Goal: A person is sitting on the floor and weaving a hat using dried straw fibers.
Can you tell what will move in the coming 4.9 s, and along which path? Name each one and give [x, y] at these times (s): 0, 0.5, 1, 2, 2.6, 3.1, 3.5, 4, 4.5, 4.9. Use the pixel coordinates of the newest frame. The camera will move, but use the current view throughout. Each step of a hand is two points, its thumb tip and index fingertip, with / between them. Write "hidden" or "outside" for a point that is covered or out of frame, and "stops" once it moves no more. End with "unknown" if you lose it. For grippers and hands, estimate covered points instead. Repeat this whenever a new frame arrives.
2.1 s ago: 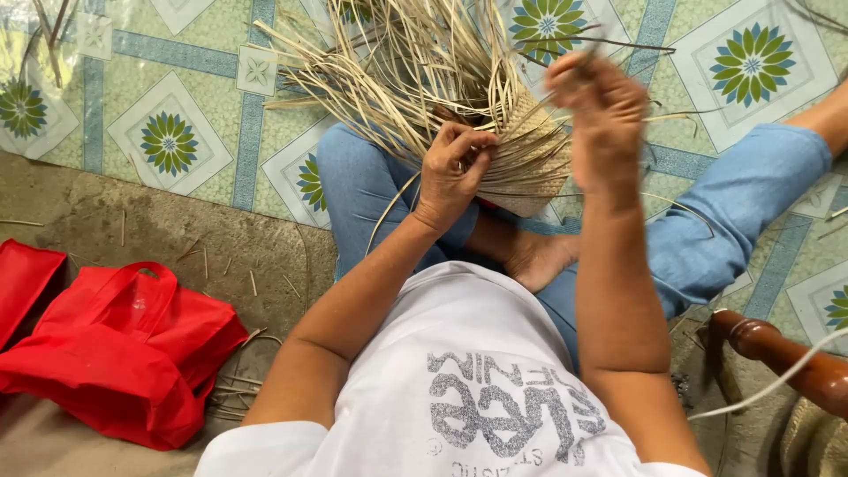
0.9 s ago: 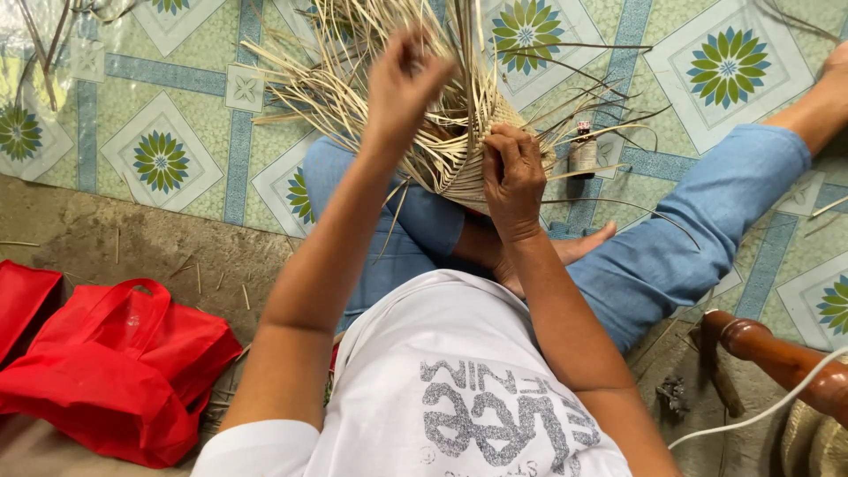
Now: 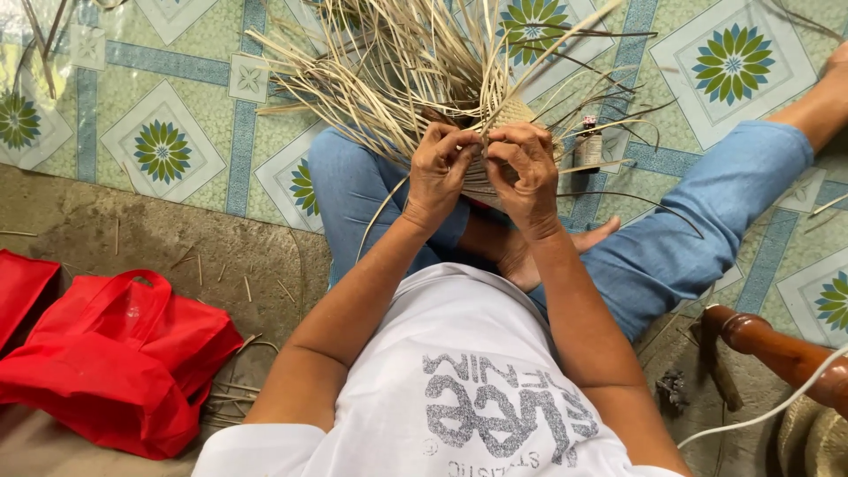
left hand: [476, 143]/[479, 137] [478, 150]/[481, 149] [478, 146]/[485, 141] [481, 142]/[487, 132] [487, 140]/[486, 134] [481, 139]/[486, 136] [487, 139]/[487, 136] [487, 138]/[487, 120] [490, 140]/[498, 131] [495, 133]/[493, 130]
right hand: [483, 150]/[484, 152] [491, 150]/[483, 148] [496, 144]/[494, 144] [610, 134]/[600, 128] [494, 148]/[492, 145] [493, 132]/[493, 134] [543, 128]/[548, 127] [717, 141]/[726, 142] [498, 142]/[497, 126] [501, 140]/[504, 137]

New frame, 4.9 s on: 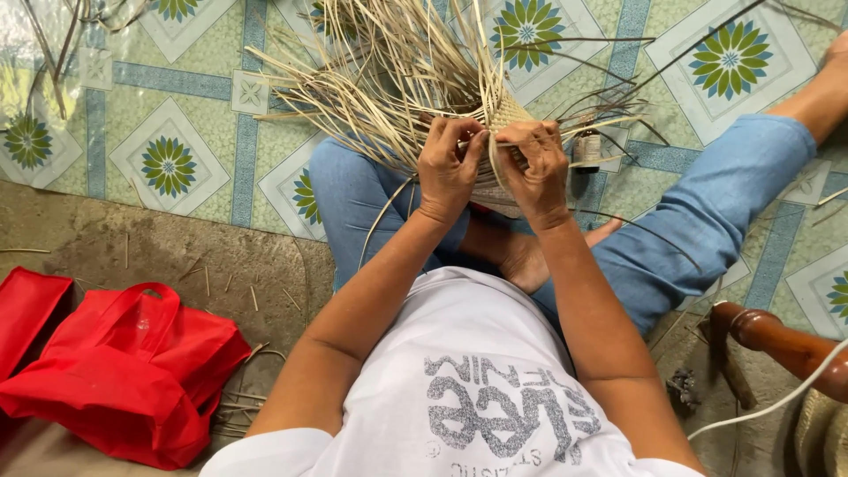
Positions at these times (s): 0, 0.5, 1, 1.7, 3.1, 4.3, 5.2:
left hand: [486, 134]/[484, 131] [484, 140]/[488, 132] [479, 131]/[479, 123] [485, 127]/[490, 116] [492, 125]/[492, 115] [417, 45]/[416, 45] [469, 87]/[457, 132]
right hand: [492, 140]/[494, 137] [499, 127]/[497, 127] [569, 110]/[567, 118] [526, 124]/[517, 125] [534, 111]/[535, 114] [525, 120]/[516, 106] [539, 108]/[527, 100]

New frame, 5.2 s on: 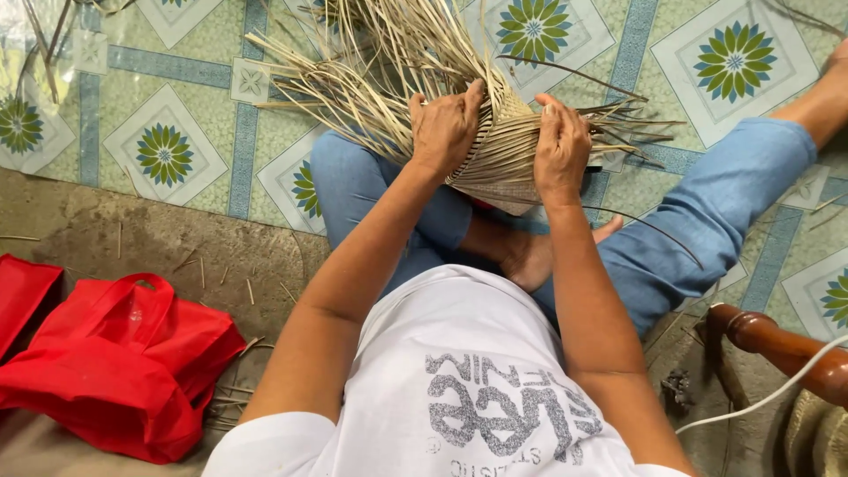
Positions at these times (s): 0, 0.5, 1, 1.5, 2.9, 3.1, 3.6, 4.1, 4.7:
partly woven straw hat: [493, 136] [493, 141] [500, 142] [503, 140] [473, 130] [475, 132] [495, 147] [501, 135] [500, 144]
left hand: [478, 85]/[464, 131] [476, 100]/[462, 139] [475, 109]/[462, 133] [478, 126]/[470, 130] [473, 145]/[468, 126] [477, 144]/[475, 120] [482, 159]/[480, 146] [483, 149]/[487, 147] [481, 157]/[491, 151]
right hand: [550, 109]/[537, 100] [568, 116]/[577, 90] [588, 170]/[592, 159] [545, 181]/[577, 170] [482, 131]/[487, 121] [488, 131]/[489, 124] [490, 49]/[478, 64] [545, 111]/[537, 116] [489, 159]/[489, 152]

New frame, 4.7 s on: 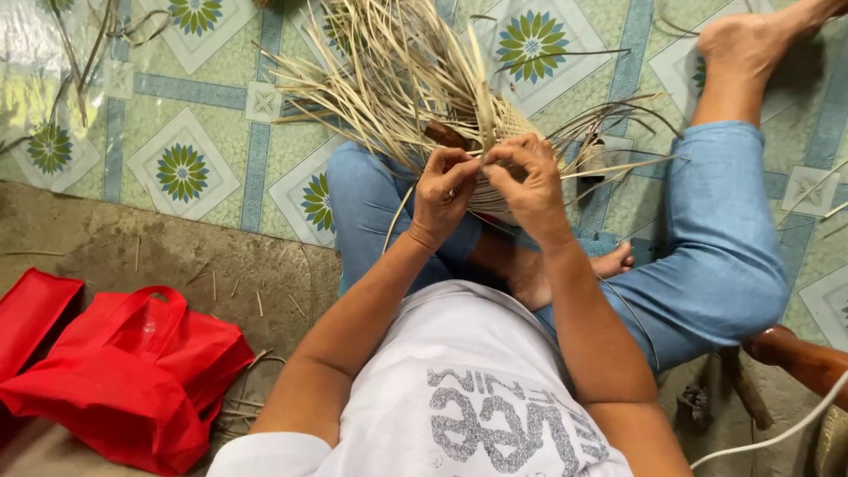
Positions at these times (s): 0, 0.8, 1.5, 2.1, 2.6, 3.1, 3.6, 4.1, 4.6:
partly woven straw hat: [493, 156] [498, 149] [504, 153] [493, 152] [480, 149] [482, 159] [473, 155] [472, 154] [487, 152]
left hand: [476, 170]/[485, 164] [478, 168]/[485, 159] [485, 161]/[485, 146] [472, 163]/[479, 154] [477, 169]/[479, 159] [479, 167]/[481, 161] [472, 163]/[471, 146] [473, 164]/[478, 157] [490, 158]/[492, 149]
right hand: [483, 171]/[483, 164] [493, 168]/[479, 156] [592, 142]/[593, 143] [478, 164]/[480, 151] [486, 157]/[488, 157] [524, 158]/[523, 160] [607, 132]/[604, 130] [480, 161]/[486, 154] [497, 157]/[496, 153]

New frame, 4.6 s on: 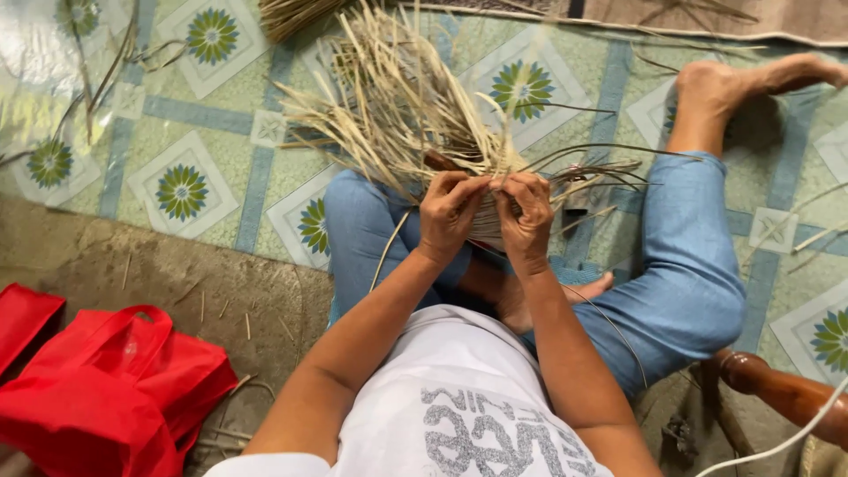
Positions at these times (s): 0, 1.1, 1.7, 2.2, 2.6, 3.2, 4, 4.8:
partly woven straw hat: [482, 182] [491, 168] stops
left hand: [485, 187]/[488, 179] [489, 161]/[482, 150] [483, 160]/[486, 153] [480, 175]/[480, 158] [480, 172]/[480, 158] [481, 162]/[481, 154] [485, 158]/[481, 141] [485, 166]/[484, 153]
right hand: [492, 186]/[490, 183] [605, 126]/[615, 113] [493, 169]/[495, 164] [490, 159]/[482, 152] [499, 142]/[495, 137] [496, 161]/[493, 157] [495, 150]/[494, 144] [497, 164]/[486, 145]

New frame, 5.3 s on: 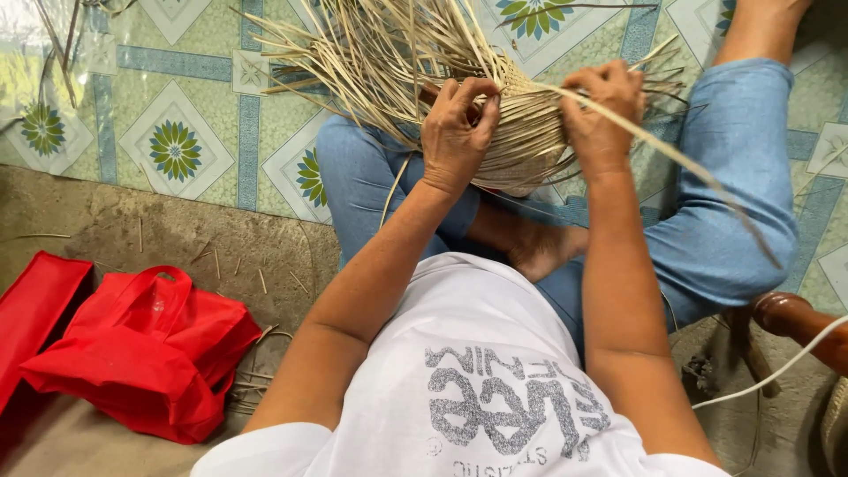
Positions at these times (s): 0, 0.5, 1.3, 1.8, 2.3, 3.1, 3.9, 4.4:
partly woven straw hat: [504, 113] [501, 112] [491, 121] [492, 119] [490, 124] stops
left hand: [494, 99]/[495, 97] [492, 100]/[484, 80] [487, 72]/[467, 117] [279, 45]/[268, 65] [469, 76]/[447, 116] [460, 96]/[453, 118] [472, 142]/[459, 117] [478, 143]/[471, 134]
right hand: [574, 92]/[568, 90] [800, 56]/[798, 55] [511, 100]/[517, 70] [520, 94]/[518, 66] [549, 103]/[531, 91] [555, 128]/[543, 106] [520, 133]/[506, 117] [495, 130]/[482, 124]

